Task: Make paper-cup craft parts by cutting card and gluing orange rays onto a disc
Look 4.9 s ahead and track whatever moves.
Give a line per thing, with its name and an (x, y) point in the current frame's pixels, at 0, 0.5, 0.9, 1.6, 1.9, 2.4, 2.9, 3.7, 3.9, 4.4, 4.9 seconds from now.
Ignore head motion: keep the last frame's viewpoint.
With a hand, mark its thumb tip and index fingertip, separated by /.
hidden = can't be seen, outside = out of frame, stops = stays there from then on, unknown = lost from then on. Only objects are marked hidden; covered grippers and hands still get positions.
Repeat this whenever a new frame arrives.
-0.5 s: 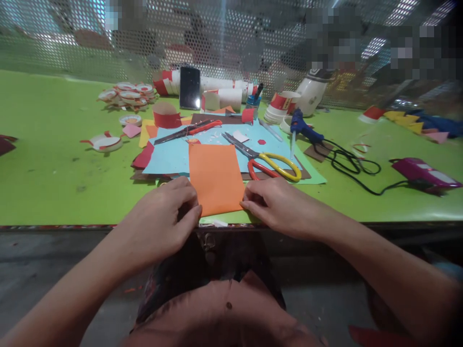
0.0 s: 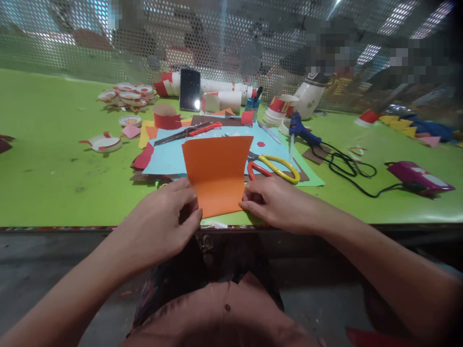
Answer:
left hand: (200, 208)/(193, 219) (200, 210)/(196, 215) (199, 217)/(220, 213) (193, 224)/(216, 217) (196, 225)/(217, 216) (195, 226)/(215, 218) (188, 235)/(210, 223) (186, 234)/(212, 223) (180, 234)/(209, 225) (176, 234)/(208, 223) (168, 239)/(197, 226)
right hand: (244, 202)/(251, 211) (241, 202)/(252, 208) (242, 201)/(251, 206) (270, 201)/(257, 193) (234, 238)/(227, 211) (226, 253)/(227, 212) (234, 247)/(232, 211) (250, 239)/(245, 208) (253, 238)/(252, 205) (234, 248)/(234, 210) (232, 246)/(234, 212)

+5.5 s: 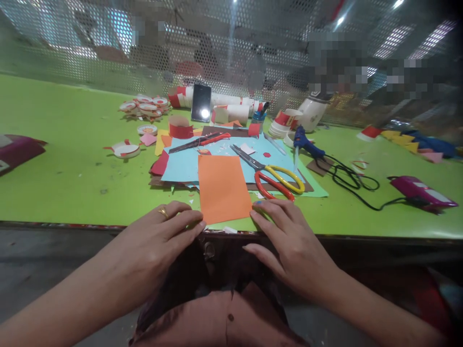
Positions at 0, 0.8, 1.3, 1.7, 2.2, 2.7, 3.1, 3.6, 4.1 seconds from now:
orange card sheet: (224, 189) (227, 190) (232, 182) (258, 143) (276, 103) (255, 97) (239, 81) (205, 85) (207, 87)
scissors with red and yellow handles: (261, 168) (261, 168) (261, 168) (261, 168) (261, 168) (262, 171) (268, 170) (277, 166) (263, 163)
left hand: (177, 236)/(208, 231) (210, 217)/(214, 209) (232, 202)/(230, 203) (248, 148)/(257, 134) (242, 112)/(233, 118) (228, 110)/(222, 107) (213, 104)/(208, 100) (200, 85)/(195, 85) (204, 86)/(196, 92)
right hand: (247, 245)/(250, 214) (250, 242)/(251, 215) (258, 237)/(256, 211) (295, 155)/(274, 163) (266, 139)/(260, 147) (282, 183)/(263, 165) (276, 176)/(268, 168) (287, 182)/(271, 168) (262, 168)/(255, 168)

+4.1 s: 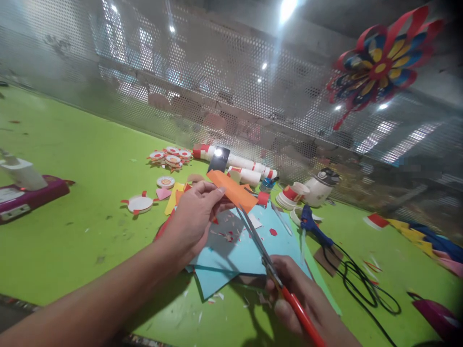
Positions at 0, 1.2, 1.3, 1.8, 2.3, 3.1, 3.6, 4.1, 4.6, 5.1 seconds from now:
orange card sheet: (233, 191) (234, 194) (235, 195) (236, 196) (237, 197) (236, 196) (237, 197) (240, 201) (243, 207) (249, 210)
scissors with red and yellow handles: (273, 276) (269, 277) (269, 278) (270, 278) (270, 279) (269, 279) (272, 281) (276, 284) (278, 289) (277, 290)
left hand: (231, 189)/(223, 193) (228, 193)/(222, 196) (229, 193)/(223, 196) (230, 194)/(224, 197) (231, 194)/(223, 198) (231, 195)/(223, 199) (231, 197)/(224, 200) (234, 200)/(225, 202) (236, 202)/(230, 206) (239, 206)/(231, 210)
right hand: (274, 297)/(263, 273) (270, 293)/(261, 271) (270, 293)/(261, 271) (270, 297)/(263, 272) (271, 299)/(264, 270) (268, 299)/(262, 274) (273, 301)/(266, 276) (272, 301)/(269, 289) (281, 312)/(269, 286) (281, 314)/(269, 293)

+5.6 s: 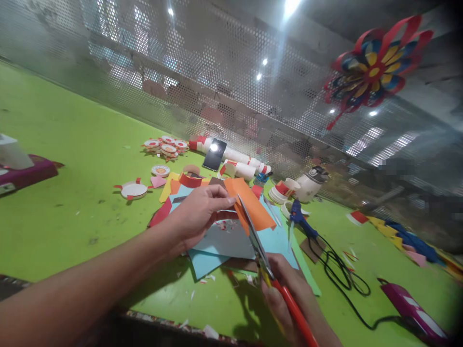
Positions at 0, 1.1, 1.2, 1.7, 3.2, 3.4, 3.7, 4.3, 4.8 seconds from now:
orange card sheet: (249, 205) (247, 209) (248, 210) (247, 223) stops
scissors with red and yellow handles: (265, 268) (265, 268) (264, 268) (261, 267) (272, 251) (281, 247) (272, 262) (277, 217) (279, 228)
narrow orange card strip: hidden hidden hidden hidden (220, 193) (212, 187) (214, 184) (225, 245) (251, 228)
left hand: (240, 199)/(229, 204) (247, 204)/(237, 212) (247, 203)/(237, 211) (250, 206)/(239, 213) (220, 184)/(218, 188) (206, 172)/(205, 175) (215, 178)/(208, 176) (252, 232)/(244, 238) (249, 208)/(236, 225)
right hand: (265, 281)/(257, 266) (264, 283)/(254, 268) (263, 284)/(253, 270) (260, 276)/(251, 261) (275, 261)/(266, 263) (275, 256)/(275, 247) (264, 266)/(268, 252) (265, 228)/(258, 213) (270, 232)/(272, 214)

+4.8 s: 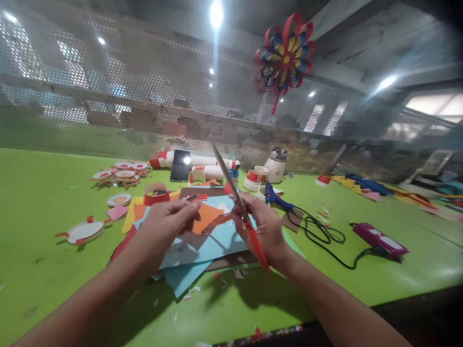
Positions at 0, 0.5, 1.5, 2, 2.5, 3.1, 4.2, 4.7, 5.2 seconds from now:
scissors with red and yellow handles: (242, 212) (211, 279) (232, 228) (227, 236) (250, 203) (284, 232) (276, 260) stops
narrow orange card strip: (216, 223) (217, 223) (219, 223) (165, 197) (44, 137) (32, 134) outside (98, 138) (191, 187)
left hand: (208, 203)/(200, 225) (213, 248)/(208, 255) (228, 261)/(229, 265) unknown
right hand: (237, 220)/(231, 202) (219, 269)/(204, 251) (231, 218)/(223, 236) (214, 242)/(237, 271) (237, 206)/(239, 214) (282, 246)/(285, 250) (243, 189)/(242, 209) (314, 268)/(303, 250) (298, 287)/(273, 251)

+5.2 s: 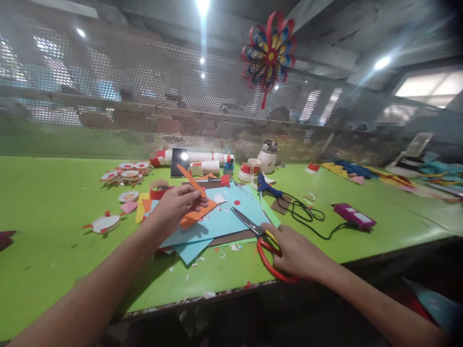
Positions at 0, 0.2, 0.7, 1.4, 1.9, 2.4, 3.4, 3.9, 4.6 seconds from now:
scissors with red and yellow handles: (262, 233) (262, 233) (270, 227) (210, 210) (213, 214) stops
narrow orange card strip: (192, 181) (188, 183) (188, 183) (175, 175) (178, 178) (179, 179) stops
left hand: (204, 193)/(202, 198) (202, 193)/(200, 198) (199, 190)/(198, 197) (191, 180)/(193, 188) (194, 183)/(196, 192) stops
right hand: (282, 254)/(263, 229) (276, 247)/(265, 228) (272, 240)/(266, 225) (218, 223)/(213, 221) (219, 227)/(213, 224) stops

